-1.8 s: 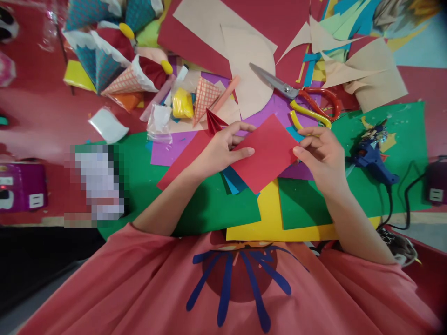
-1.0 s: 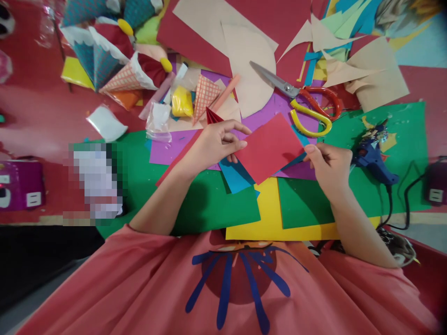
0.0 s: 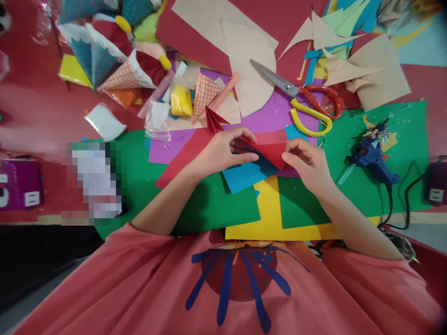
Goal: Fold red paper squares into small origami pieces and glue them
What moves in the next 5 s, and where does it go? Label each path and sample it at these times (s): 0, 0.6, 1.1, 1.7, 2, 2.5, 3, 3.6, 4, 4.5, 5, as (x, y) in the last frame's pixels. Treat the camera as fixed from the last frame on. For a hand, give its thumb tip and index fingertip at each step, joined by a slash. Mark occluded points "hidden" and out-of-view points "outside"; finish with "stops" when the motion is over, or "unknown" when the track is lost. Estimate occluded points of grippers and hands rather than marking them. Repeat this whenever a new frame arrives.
red paper square: (271, 152) (259, 148) (258, 151) (255, 152) stops
left hand: (261, 158)/(254, 145) (249, 141)/(240, 125) (262, 141)/(253, 115) (261, 138)/(259, 127) (260, 142)/(250, 132) (261, 143)/(247, 136) (261, 143)/(245, 137) (261, 143)/(246, 136) (252, 133)/(246, 135) (246, 126)/(243, 130) (248, 127)/(241, 130)
right hand: (279, 152)/(286, 158) (259, 155)/(262, 137) (262, 148)/(266, 136) (259, 154)/(264, 160) (260, 150)/(269, 144) (259, 149)/(265, 159) stops

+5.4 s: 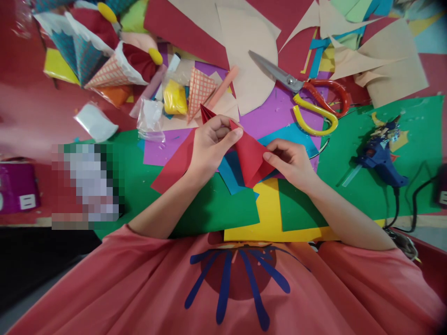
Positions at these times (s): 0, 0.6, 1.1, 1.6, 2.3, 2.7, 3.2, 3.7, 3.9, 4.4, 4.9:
left hand: (247, 129)/(238, 130) (247, 128)/(239, 130) (245, 126)/(237, 129) (245, 127)/(237, 129) (238, 121)/(241, 130) (241, 122)/(238, 130) (239, 122)/(235, 129) (240, 123)/(237, 127) (236, 122)/(237, 128) (237, 120)/(238, 126) (232, 116)/(240, 125)

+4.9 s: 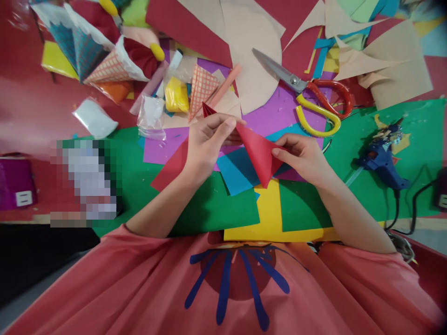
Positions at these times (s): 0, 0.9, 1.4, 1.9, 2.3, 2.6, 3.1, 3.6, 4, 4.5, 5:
red paper square: (261, 154) (259, 154) (259, 155) (258, 155) (260, 152) (260, 153) (260, 151) (262, 147) (268, 143) (269, 141) (271, 135)
left hand: (235, 115)/(242, 124) (254, 127)/(240, 145) (251, 126)/(235, 145) (250, 127)/(234, 144) (260, 133)/(242, 149) unknown
right hand: (267, 151)/(274, 154) (267, 150)/(273, 156) (267, 150)/(272, 157) (267, 150)/(271, 158) (270, 147)/(275, 157) (271, 147)/(278, 157) (273, 146)/(279, 155) (273, 142)/(280, 153) (279, 139)/(285, 150) (283, 137)/(286, 148) (285, 135)/(288, 146)

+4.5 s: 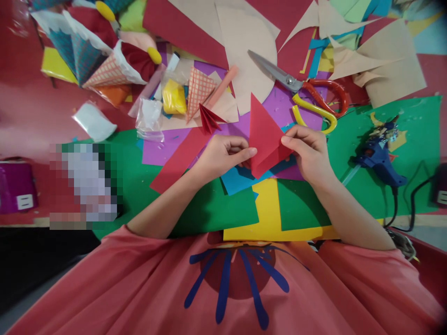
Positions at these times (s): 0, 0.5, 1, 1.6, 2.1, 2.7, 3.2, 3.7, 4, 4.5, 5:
red paper square: (266, 140) (268, 135) (271, 128) (272, 127) (267, 135) (265, 146) (267, 177) (260, 174) (256, 180) (252, 185) (251, 183)
left hand: (264, 150)/(247, 160) (264, 150)/(246, 159) (264, 147)/(247, 156) (259, 145)/(244, 156) (254, 149)/(251, 139) (253, 156)/(260, 118) (253, 182)/(282, 126) (258, 159)/(255, 159) (255, 166)/(250, 168) stops
right hand: (279, 136)/(283, 147) (281, 134)/(284, 145) (284, 129)/(287, 142) (287, 126)/(290, 140) (279, 133)/(284, 144) (277, 138)/(281, 149) (265, 153)/(275, 159) (260, 156)/(264, 163) (262, 153)/(270, 166) (272, 145)/(277, 157) (274, 142)/(276, 152)

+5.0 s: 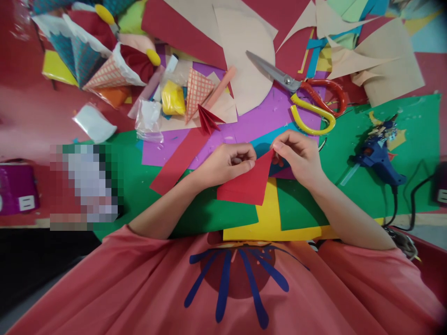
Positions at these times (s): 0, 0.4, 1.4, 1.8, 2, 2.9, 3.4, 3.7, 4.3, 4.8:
red paper square: (249, 182) (249, 182) (268, 132) (263, 136) (265, 135) (263, 137) (262, 155) (265, 152) (265, 157) (266, 156)
left hand: (253, 164)/(247, 168) (253, 163)/(248, 167) (245, 131)/(231, 142) (243, 135)/(237, 130) (257, 150)/(257, 136) (255, 149)/(256, 131) (257, 154)/(258, 144) (251, 147)/(255, 142) (260, 148)/(256, 144) (257, 141)/(254, 144)
right hand: (272, 141)/(274, 152) (275, 138)/(270, 153) (277, 135)/(281, 116) (276, 135)/(273, 134) (273, 140)/(269, 135) (271, 147)/(269, 125) (269, 160)/(268, 146) (272, 155)/(269, 145) (265, 154)/(262, 147) (266, 150)/(263, 147)

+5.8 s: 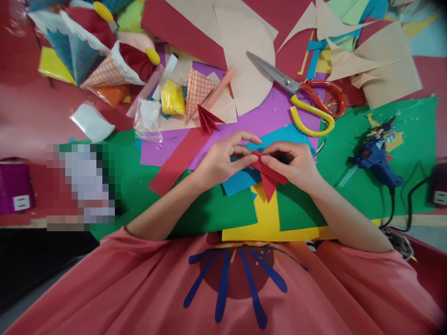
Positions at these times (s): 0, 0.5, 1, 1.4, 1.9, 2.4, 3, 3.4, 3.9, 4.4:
red paper square: (267, 174) (266, 173) (267, 174) (268, 168) (268, 168) (269, 170) (268, 167) (266, 167) (266, 167) (263, 163)
left hand: (261, 159)/(261, 145) (259, 150)/(251, 157) (253, 151)/(249, 158) (249, 146)/(247, 156) (251, 150)/(250, 158) (253, 153)/(251, 160) (254, 153)/(251, 159) (257, 152)/(256, 159) (255, 152)/(253, 161) (248, 150)/(250, 158)

